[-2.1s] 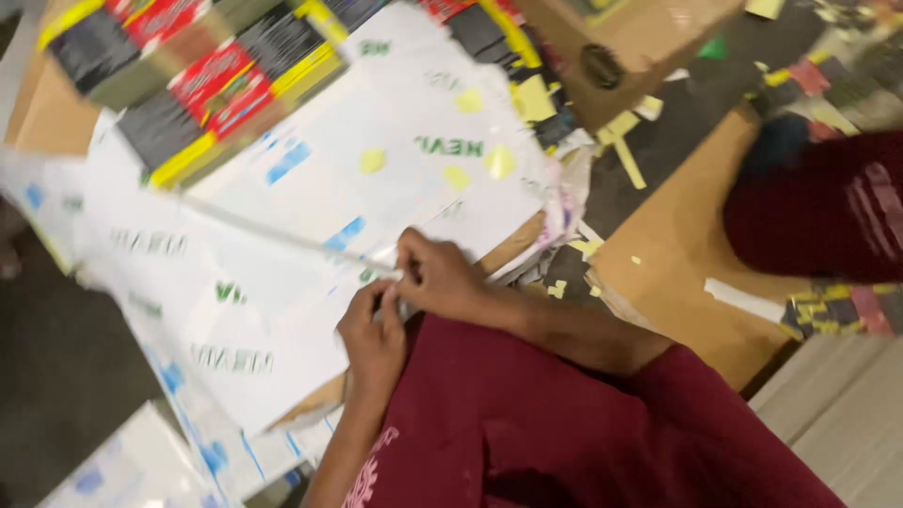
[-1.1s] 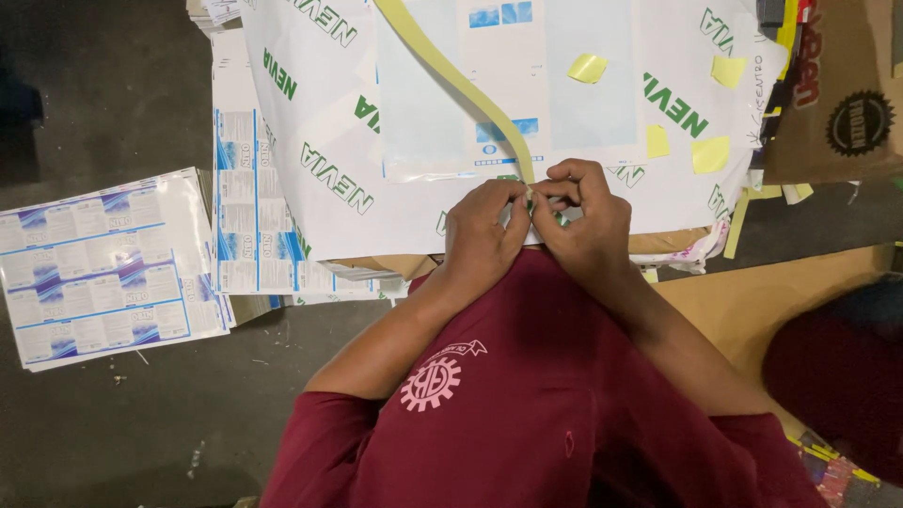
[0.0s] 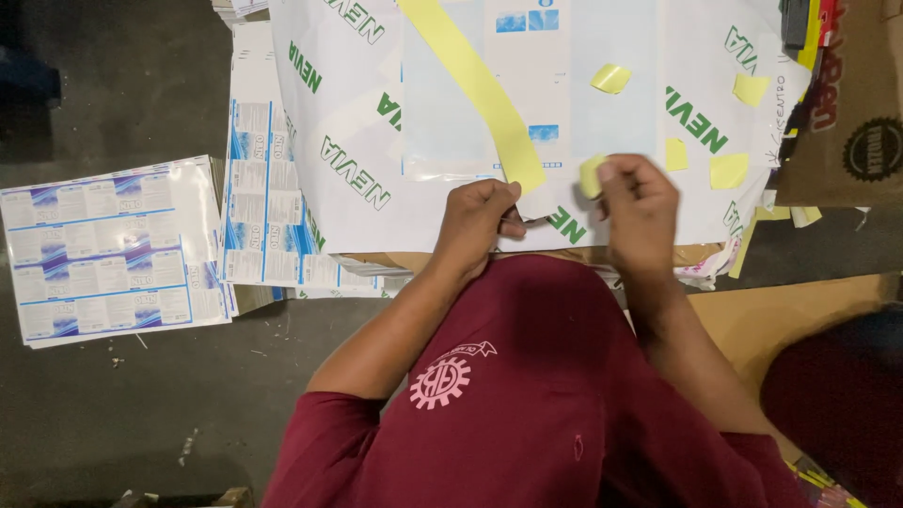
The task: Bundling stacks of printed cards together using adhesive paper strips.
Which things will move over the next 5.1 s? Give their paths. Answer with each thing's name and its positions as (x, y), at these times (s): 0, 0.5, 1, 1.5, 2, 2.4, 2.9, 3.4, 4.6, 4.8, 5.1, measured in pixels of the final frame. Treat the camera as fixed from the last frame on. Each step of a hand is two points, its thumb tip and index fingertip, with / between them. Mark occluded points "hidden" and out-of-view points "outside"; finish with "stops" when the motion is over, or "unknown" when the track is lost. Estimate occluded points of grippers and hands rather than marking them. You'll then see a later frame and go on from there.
yellow-backed adhesive paper strip: (473, 78) (450, 77) (466, 80) (466, 80) (466, 80) (466, 80) (453, 38) (487, 106) outside outside outside
small yellow backing piece: (593, 175) (777, 121) hidden hidden hidden hidden hidden hidden hidden hidden hidden
stack of SeeTop cards: hidden hidden outside outside outside outside outside outside (400, 8) (458, 69) (548, 74)
left hand: (516, 185)/(520, 208) (504, 195)/(494, 193) outside outside outside outside outside (82, 71)/(83, 1) unknown
right hand: (605, 169)/(606, 167) (844, 96)/(837, 99) outside outside outside outside (457, 117)/(452, 78) (462, 69)/(480, 50) (614, 27)/(545, 60) (641, 66)/(603, 68) (694, 102)/(706, 51)

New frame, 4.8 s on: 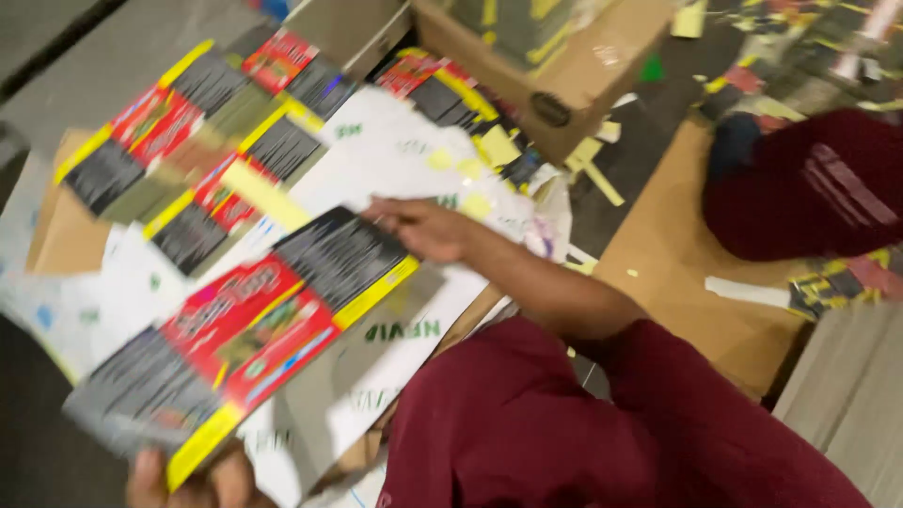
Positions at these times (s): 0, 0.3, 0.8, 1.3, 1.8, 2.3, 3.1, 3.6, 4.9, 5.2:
yellow-backed adhesive paper strip: (275, 203) (201, 240) stops
stack of SeeTop cards: (251, 332) (326, 264) (336, 269) (338, 276) (346, 282) (364, 289) (356, 287) (332, 275) (342, 260) (340, 254)
single SeeTop card: hidden hidden hidden (336, 222) (297, 258) (331, 251) (249, 195) (249, 195) (249, 195) hidden
left hand: (150, 455)/(190, 399) (246, 367)/(222, 349) (278, 347)/(227, 329) (275, 347)/(237, 331) (280, 352)/(240, 332) (292, 352)/(261, 339) (282, 358)/(238, 341) (269, 342)/(234, 331) (261, 357)/(245, 345) (252, 353)/(246, 345)
right hand: (378, 208)/(362, 223) (426, 199)/(404, 171) (431, 217)/(416, 190) (418, 141)/(417, 147) (396, 197)/(386, 191) (392, 181)/(384, 176) (342, 96)/(336, 94) (413, 227)/(400, 193) (426, 200)/(420, 195) (428, 186)/(423, 189)

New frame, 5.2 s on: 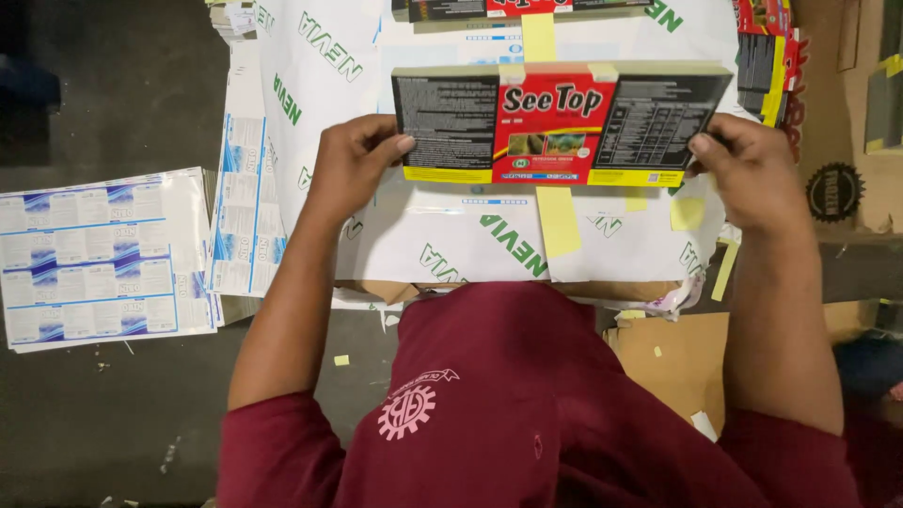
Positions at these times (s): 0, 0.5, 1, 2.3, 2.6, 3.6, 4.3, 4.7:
yellow-backed adhesive paper strip: (557, 214) (557, 214) (557, 214) (557, 214) (557, 214) (542, 67) (541, 56) (532, 139)
left hand: (409, 141)/(408, 128) (414, 137)/(415, 146) (430, 145)/(418, 166) (522, 182)/(525, 161) (509, 185)/(520, 167) stops
right hand: (693, 142)/(683, 141) (697, 124)/(678, 133) (672, 130)/(670, 130) (665, 135)/(670, 132) (684, 132)/(685, 130) (554, 56)/(565, 57) (551, 74)/(557, 61) (556, 190)/(546, 174)

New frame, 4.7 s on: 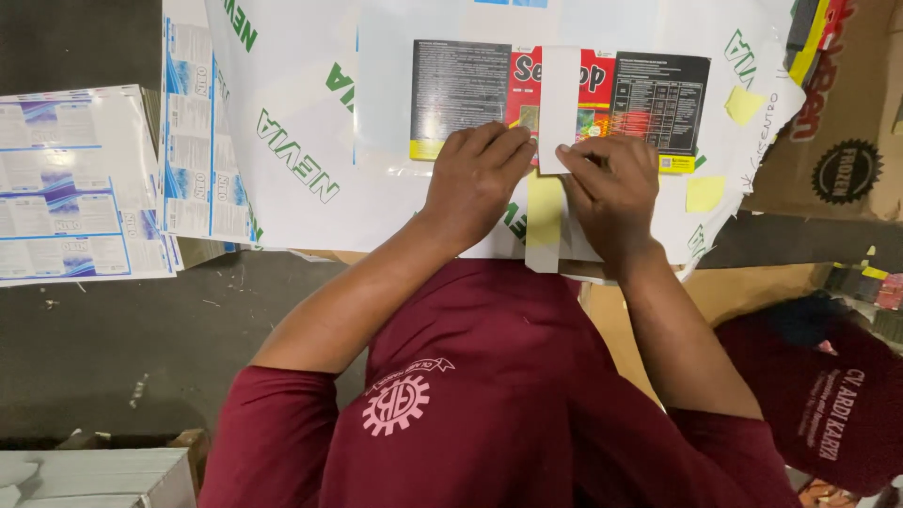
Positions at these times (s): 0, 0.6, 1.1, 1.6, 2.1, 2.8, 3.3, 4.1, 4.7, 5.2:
yellow-backed adhesive paper strip: (557, 120) (552, 126) (550, 118) (550, 116) (553, 122) (562, 105) (559, 109) (563, 117) (622, 140) hidden
stack of SeeTop cards: (559, 109) (561, 103) (552, 95) (555, 94) (558, 88) (559, 107) (512, 110) (516, 88) (520, 71) (487, 88)
left hand: (517, 168)/(531, 144) (522, 168)/(527, 146) (527, 173)/(532, 149) (524, 166)/(530, 144) (528, 167)/(535, 144) (521, 160)/(540, 138) (542, 168)/(575, 141) (526, 175)/(565, 153) (501, 132)/(532, 109) (570, 226)/(599, 205)
right hand: (568, 172)/(559, 154) (552, 180)/(552, 168) (549, 174)/(550, 163) (567, 190)/(557, 177) (576, 242)/(578, 239) (573, 72)/(592, 68) (584, 74)/(614, 77) (580, 75)/(642, 24) (710, 134)/(776, 85) (740, 356)/(751, 350)

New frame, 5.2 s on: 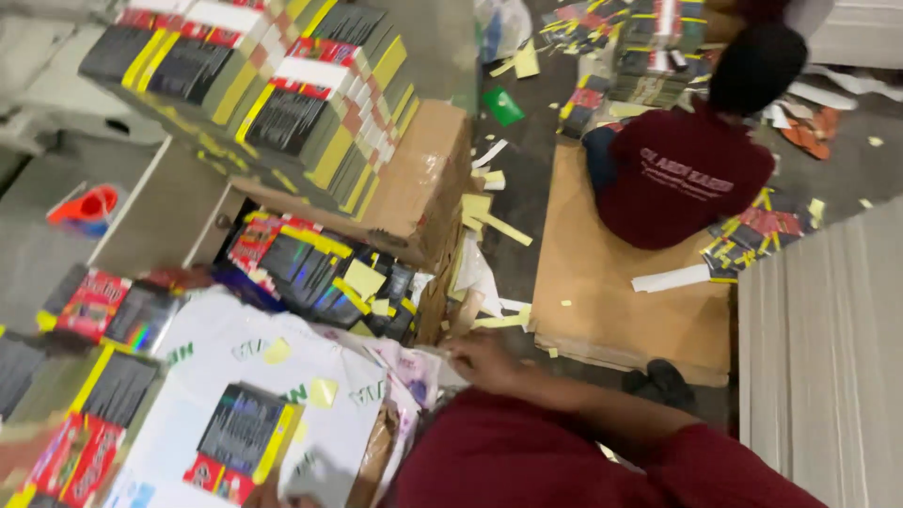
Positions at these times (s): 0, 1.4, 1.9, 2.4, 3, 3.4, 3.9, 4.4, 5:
stack of SeeTop cards: (233, 459) (234, 425) stops
yellow-backed adhesive paper strip: hidden hidden (392, 261) (449, 279) (193, 435) (208, 480) (201, 458) (203, 448) (182, 465)
right hand: (454, 360)/(450, 351) (391, 276)/(401, 277) (394, 276)/(396, 281) (467, 329)/(451, 329) (376, 482)/(370, 485) outside outside/(303, 465) outside/(309, 493) (335, 496)/(327, 473)

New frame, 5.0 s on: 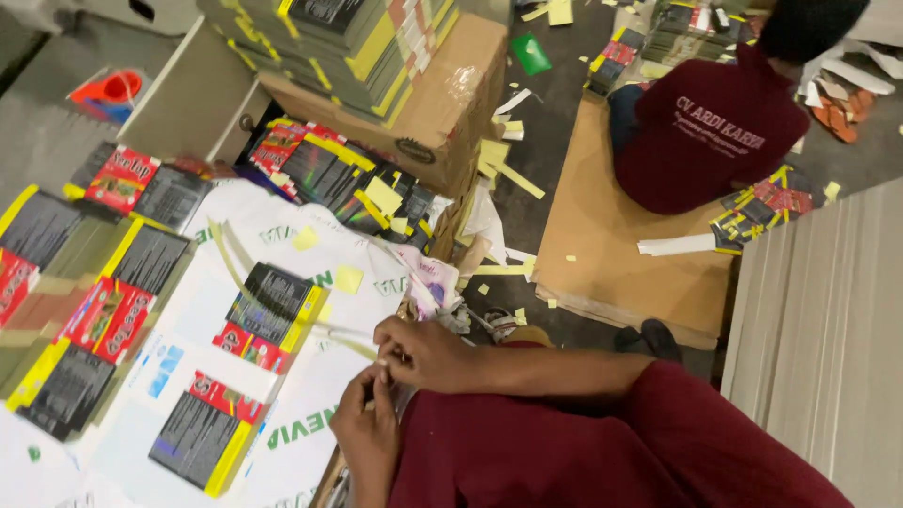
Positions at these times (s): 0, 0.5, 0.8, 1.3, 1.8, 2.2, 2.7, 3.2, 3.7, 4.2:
yellow-backed adhesive paper strip: (275, 310) (269, 309) (277, 316) (277, 310) (278, 309) (253, 359) (208, 400) (176, 409) stops
second stack of SeeTop cards: (107, 322) (107, 322) (107, 322) (107, 322) (107, 322) (107, 322) (107, 322) (127, 288) (173, 279) (192, 296)
left hand: (382, 375)/(380, 368) (375, 356)/(369, 348) (379, 356)/(374, 353) (381, 362)/(378, 354) (363, 344)/(380, 354) (351, 414)/(354, 400) (312, 454)/(323, 442) (12, 430)/outside (37, 393)/(14, 430) (54, 407)/(69, 413)
right hand: (392, 359)/(386, 339) (386, 347)/(380, 314) (387, 346)/(379, 313) (388, 345)/(377, 336) (391, 307)/(387, 307) (411, 271)/(408, 270) (295, 385)/(288, 375) (282, 374)/(285, 362) (180, 237)/(186, 221) (173, 249)/(202, 238)

